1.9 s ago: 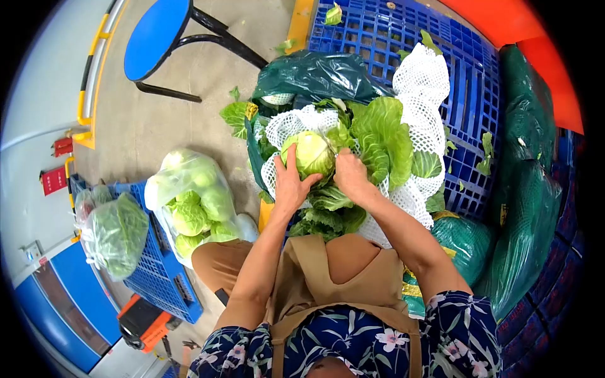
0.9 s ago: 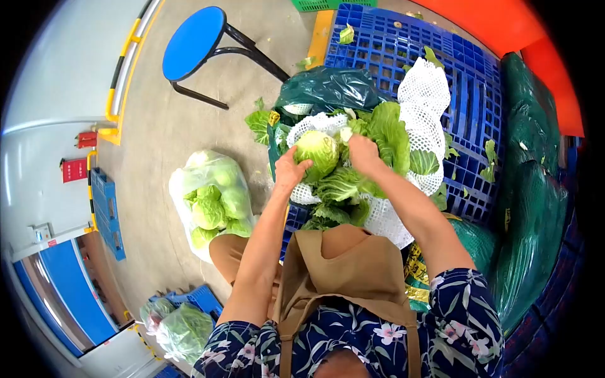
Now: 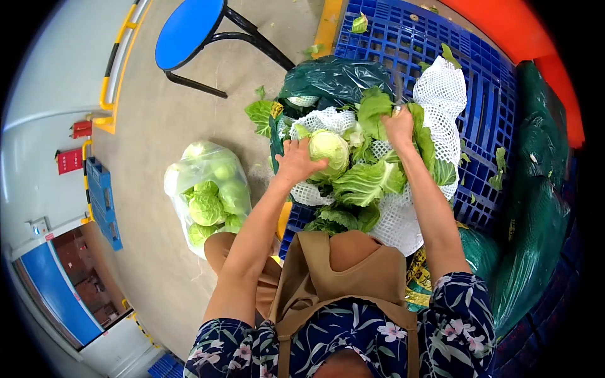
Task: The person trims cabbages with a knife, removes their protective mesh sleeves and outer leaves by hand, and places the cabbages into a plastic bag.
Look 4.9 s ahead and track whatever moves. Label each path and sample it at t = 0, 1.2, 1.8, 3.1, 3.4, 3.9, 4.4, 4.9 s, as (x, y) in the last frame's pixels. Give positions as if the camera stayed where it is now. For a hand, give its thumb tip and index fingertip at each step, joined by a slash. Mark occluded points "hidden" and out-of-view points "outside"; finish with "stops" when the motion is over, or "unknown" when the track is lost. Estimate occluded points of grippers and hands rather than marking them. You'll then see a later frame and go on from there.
curved knife with wooden handle: (397, 97) (341, 134) (364, 138) (335, 177) (328, 187) (338, 129) (353, 136) (366, 119)
pale green cabbage: (327, 154) (314, 148) (318, 157) (307, 147) (310, 144) (316, 162) (319, 164) (310, 158)
left hand: (328, 165)/(309, 138) (317, 157)/(305, 134) (323, 167)/(305, 141) (283, 150)/(302, 141) (285, 150)/(305, 140) (304, 165)/(310, 149) (310, 170)/(303, 145) (310, 162)/(300, 142)
right hand: (382, 116)/(390, 112) (322, 166)/(331, 153) (348, 162)/(350, 156) (325, 182)/(341, 168) (323, 164)/(331, 164) (328, 167)/(338, 141) (343, 162)/(349, 162) (354, 148)/(357, 147)

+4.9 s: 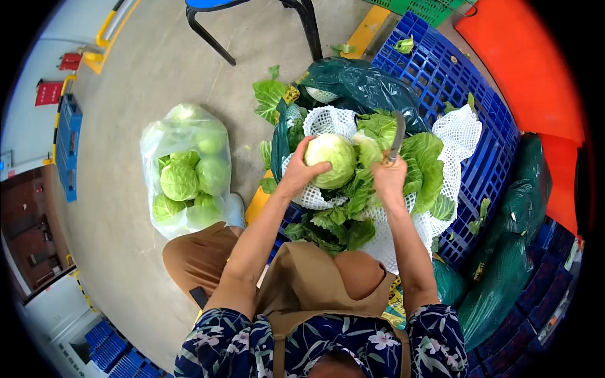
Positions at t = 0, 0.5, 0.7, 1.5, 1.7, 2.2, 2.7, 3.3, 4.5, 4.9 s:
curved knife with wooden handle: (397, 140) (369, 153) (329, 124) (171, 136) (168, 129) (183, 129) (332, 72) (319, 69) (348, 155) (392, 120)
pale green cabbage: (330, 161) (283, 152) (277, 160) (162, 177) (156, 181) (181, 134) (183, 130) stops
green cabbage: (321, 94) (321, 94) (321, 94) (321, 94) (321, 94) (321, 94) (321, 94) (316, 90) (375, 134) (363, 138)
white foam mesh sleeve: (321, 94) (321, 94) (321, 94) (321, 94) (321, 94) (321, 94) (321, 94) (316, 91) (374, 125) (360, 139)
left hand: (330, 165)/(317, 139) (239, 156)/(266, 138) (239, 161)/(271, 143) (142, 177)/(149, 172) (140, 178)/(144, 178) (199, 140)/(193, 133) (295, 108)/(299, 104) (297, 89)/(309, 90) (371, 149)/(355, 114) (330, 128)/(334, 113)
right hand: (375, 163)/(379, 163) (370, 176)/(379, 164) (310, 151)/(316, 133) (189, 140)/(176, 120) (170, 145)/(170, 142) (178, 138)/(178, 139) (339, 83)/(340, 80) (323, 87)/(322, 83) (345, 155)/(347, 149) (380, 131)/(391, 120)

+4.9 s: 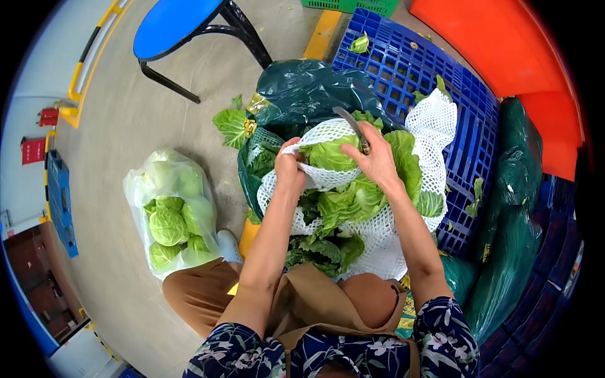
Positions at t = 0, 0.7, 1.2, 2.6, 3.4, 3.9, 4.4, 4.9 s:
curved knife with wooden handle: (355, 129) (361, 131) (376, 132) (417, 126) (360, 173) (344, 164) (366, 166) (339, 172)
green cabbage: (331, 154) (344, 133) (348, 131) (316, 154) (321, 177) (327, 171) (330, 178) (293, 164)
white foam mesh sleeve: (328, 156) (331, 132) (330, 157) (369, 161) (365, 151) stops
left hand: (297, 151)/(298, 135) (338, 158)/(312, 124) (323, 139)/(325, 128) (312, 186)/(298, 149) (325, 212)/(305, 164) (337, 197)/(312, 152) (338, 200)/(323, 159) (273, 167)/(276, 149)
right hand: (344, 144)/(355, 129) (340, 155)/(367, 120) (354, 155)/(370, 123) (399, 141)/(399, 140) (364, 179)/(367, 178) (361, 180)/(362, 176) (368, 177)/(370, 170) (372, 175)/(374, 170)

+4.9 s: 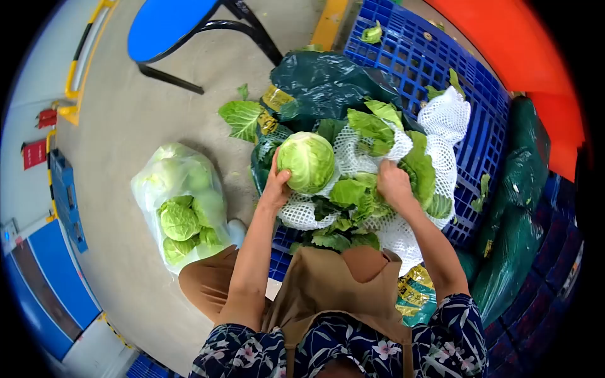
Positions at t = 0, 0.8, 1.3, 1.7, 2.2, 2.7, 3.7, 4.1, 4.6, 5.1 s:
curved knife with wooden handle: (353, 174) (279, 207) (362, 105) (300, 194) (302, 187) (361, 165) (359, 135) (144, 188) (135, 176) (129, 181)
green cabbage: (305, 163) (260, 174) (281, 174) (270, 174) (268, 176) (276, 181) (298, 221) (216, 220) (149, 204) (148, 215)
clear plastic bag of cabbages: (180, 206) (180, 206) (180, 206) (180, 206) (180, 206) (180, 206) (180, 206) (173, 218) (170, 219) (164, 222)
left hand: (288, 170)/(288, 147) (217, 207)/(248, 170) (244, 198)/(269, 172) (244, 203)/(263, 177) (232, 218)/(252, 177) (230, 207)/(250, 181) (249, 221)/(267, 211) (175, 237)/(187, 222) (125, 221)/(121, 215) (132, 225)/(119, 222)
right hand: (384, 173)/(385, 168) (264, 207)/(280, 204) (326, 115)/(337, 122) (288, 231)/(299, 191) (284, 211)/(296, 191) (343, 187)/(346, 166) (352, 137)/(355, 110) (153, 197)/(149, 178) (139, 194)/(139, 190) (135, 199)/(137, 196)

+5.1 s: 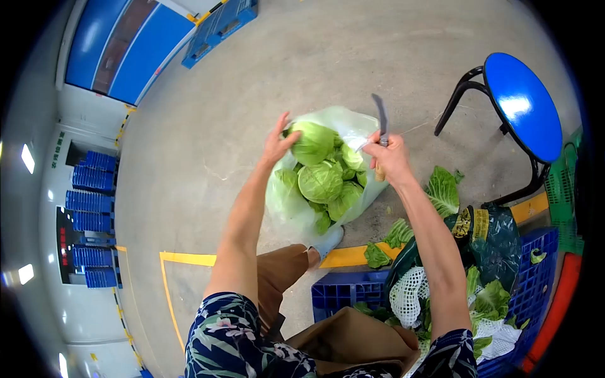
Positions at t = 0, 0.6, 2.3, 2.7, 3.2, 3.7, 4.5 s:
curved knife with wooden handle: (383, 130) (445, 194) (494, 330) (507, 319) (493, 322) (498, 318) (477, 311)
green cabbage: (311, 143) (342, 135) stops
green cabbage: hidden (463, 260) hidden (470, 322) (466, 319) (472, 313) (468, 296)
white foam mesh sleeve: (479, 355) (479, 355) hidden (483, 316) (483, 309) stops
left hand: (299, 134)/(288, 112) (348, 150)/(349, 137) (464, 342)/(481, 317) (451, 356)/(467, 350) (437, 361)/(453, 352) (472, 330)/(493, 312) (459, 320)/(482, 286)
right hand: (365, 146)/(370, 147) (433, 217)/(436, 210) (480, 333)/(491, 328) (494, 321)/(491, 323) (487, 321)/(488, 320) (496, 319)/(496, 319) (464, 321)/(468, 322)

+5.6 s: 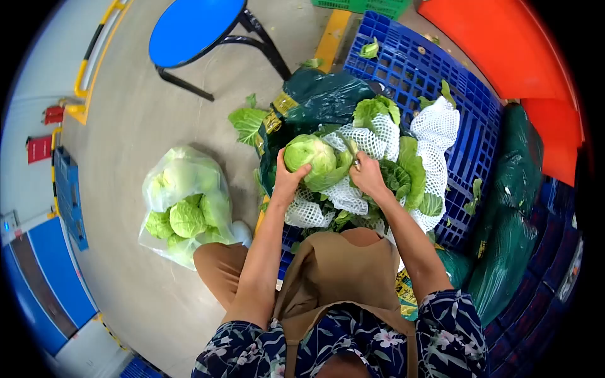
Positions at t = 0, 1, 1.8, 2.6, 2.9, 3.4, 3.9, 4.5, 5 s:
curved knife with wooden handle: (352, 153) (219, 161) (127, 244) (97, 259) (99, 285) (133, 289) (140, 267) (303, 257) (352, 282)
green cabbage: (310, 160) (176, 226) (140, 274) (132, 280) (156, 296) (170, 304) (170, 293) (166, 217) (169, 219)
large loose cabbage leaf: hidden hidden (139, 293) (104, 275) (118, 280) hidden hidden hidden hidden
left hand: (309, 165)/(289, 148) (166, 216)/(176, 201) (108, 282)/(136, 243) (109, 284)/(124, 254) (126, 290)/(144, 267) (150, 281)/(175, 268) (140, 275)/(162, 260) (146, 216)/(156, 215) (145, 211)/(145, 212)
right hand: (354, 169)/(356, 164) (218, 202)/(226, 178) (119, 263)/(140, 254) (97, 277)/(107, 268) (108, 298)/(125, 286) (136, 304)/(132, 278) (145, 287)/(141, 277) (290, 284)/(295, 280) (330, 298)/(346, 286)

